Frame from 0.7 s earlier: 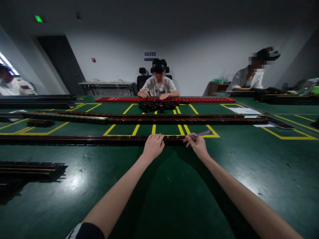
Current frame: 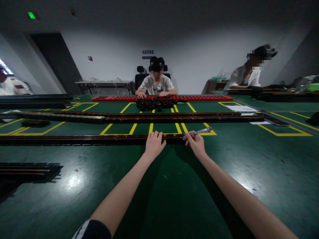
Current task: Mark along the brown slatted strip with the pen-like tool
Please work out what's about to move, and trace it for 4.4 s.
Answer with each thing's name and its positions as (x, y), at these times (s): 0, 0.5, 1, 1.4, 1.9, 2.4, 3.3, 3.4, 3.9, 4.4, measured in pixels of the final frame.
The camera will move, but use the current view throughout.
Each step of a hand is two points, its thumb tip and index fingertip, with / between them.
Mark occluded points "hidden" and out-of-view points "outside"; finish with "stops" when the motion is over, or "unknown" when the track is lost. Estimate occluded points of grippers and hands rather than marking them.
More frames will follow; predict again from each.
long brown slatted strip: (90, 139) (91, 140) (95, 140) stops
translucent pen-like tool: (199, 132) (199, 132) (199, 132) (200, 132) (201, 132) (202, 132) (204, 132) (203, 132) (204, 131) (206, 132)
right hand: (185, 132)/(185, 136) (185, 132)/(185, 136) (185, 132)/(185, 136) (185, 132)/(185, 136) (186, 131)/(187, 136) (187, 131)/(188, 136) (190, 130)/(190, 135) (189, 130)/(190, 135) (190, 130)/(191, 135) (192, 130)/(192, 135)

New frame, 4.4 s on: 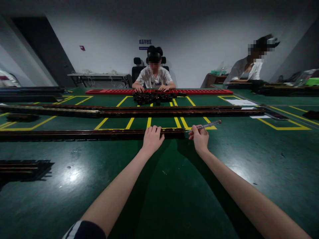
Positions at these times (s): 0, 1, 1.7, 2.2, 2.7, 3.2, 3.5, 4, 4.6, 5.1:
long brown slatted strip: (90, 135) (88, 135) (92, 136) (97, 136) (104, 136) (108, 136) (112, 136) (118, 136) (130, 136) (141, 136)
translucent pen-like tool: (207, 126) (189, 138) (184, 143) (182, 140) (182, 140) (182, 142) stops
left hand: (163, 134)/(162, 129) (163, 134)/(162, 130) (164, 136)/(163, 127) (160, 134)/(161, 128) (159, 133)/(159, 128) stops
right hand: (192, 124)/(192, 129) (181, 129)/(181, 133) (185, 136)/(180, 137) (184, 136)/(180, 135) (183, 137)/(180, 134) (180, 138)/(178, 135) (183, 137)/(179, 136) (182, 137)/(179, 135) (181, 138)/(177, 135) (180, 138)/(178, 137)

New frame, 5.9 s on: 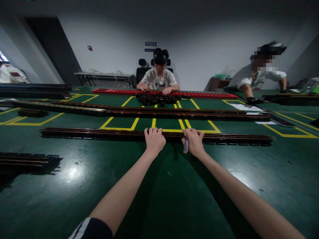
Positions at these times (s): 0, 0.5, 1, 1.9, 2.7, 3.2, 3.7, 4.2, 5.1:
long brown slatted strip: (157, 137) (166, 137) (167, 137) (176, 138) (185, 138) (186, 138) (197, 139) (198, 138) (207, 139)

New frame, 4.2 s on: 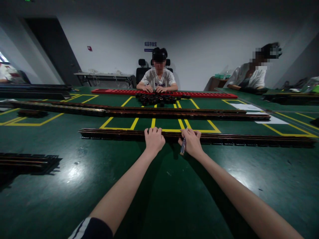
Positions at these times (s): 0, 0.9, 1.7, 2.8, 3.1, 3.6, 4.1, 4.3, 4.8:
long brown slatted strip: (197, 138) (207, 138) (214, 136) (213, 135) (210, 135) (208, 135) (208, 135) (209, 135) (204, 135)
translucent pen-like tool: (183, 145) (183, 142) (186, 141) (188, 138) (184, 141) (178, 138) (178, 136) (178, 137) (182, 136)
left hand: (161, 133)/(162, 131) (161, 134)/(162, 131) (163, 134)/(163, 131) (146, 130)/(147, 128) (147, 130)/(148, 128) (148, 131)/(149, 128) (152, 132)/(152, 128) (153, 132)/(153, 127) (147, 128)/(151, 125)
right hand: (181, 139)/(182, 138) (181, 137)/(183, 136) (188, 136)/(186, 135) (191, 136)/(187, 133) (182, 136)/(181, 134) (174, 134)/(177, 133) (173, 133)/(178, 131) (177, 134)/(178, 130) (180, 135)/(181, 133)

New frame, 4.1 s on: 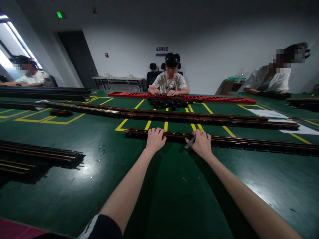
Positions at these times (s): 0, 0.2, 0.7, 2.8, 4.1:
long brown slatted strip: (225, 142) (226, 143) (222, 142) (201, 140) (202, 140)
translucent pen-like tool: (192, 141) (192, 142) (196, 142) (147, 124) (150, 123)
left hand: (165, 135)/(165, 131) (167, 136)/(166, 131) (161, 132)/(164, 129) (132, 128)/(134, 134) (133, 127)/(134, 134)
right hand: (187, 138)/(192, 136) (191, 139)/(192, 136) (193, 140)/(195, 138) (138, 126)/(139, 128) (141, 126)/(142, 127)

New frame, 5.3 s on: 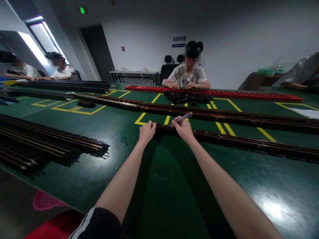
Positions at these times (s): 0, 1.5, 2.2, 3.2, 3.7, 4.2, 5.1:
long brown slatted strip: (234, 142) (244, 149) (240, 148) (241, 150) (243, 149) (244, 149) (246, 151)
translucent pen-like tool: (182, 119) (175, 122) (169, 123) (178, 126) (183, 124) (181, 125) (193, 128)
left hand: (155, 123)/(155, 128) (152, 135)/(156, 131) (146, 135)/(151, 130) (154, 128)/(158, 131) (156, 127)/(158, 131) (156, 128)/(157, 131) (165, 129)/(165, 132)
right hand: (172, 121)/(172, 123) (165, 126)/(166, 130) (160, 126)/(160, 129) (168, 129)/(170, 134) (171, 127)/(173, 132) (170, 129)/(171, 132) (181, 130)/(182, 134)

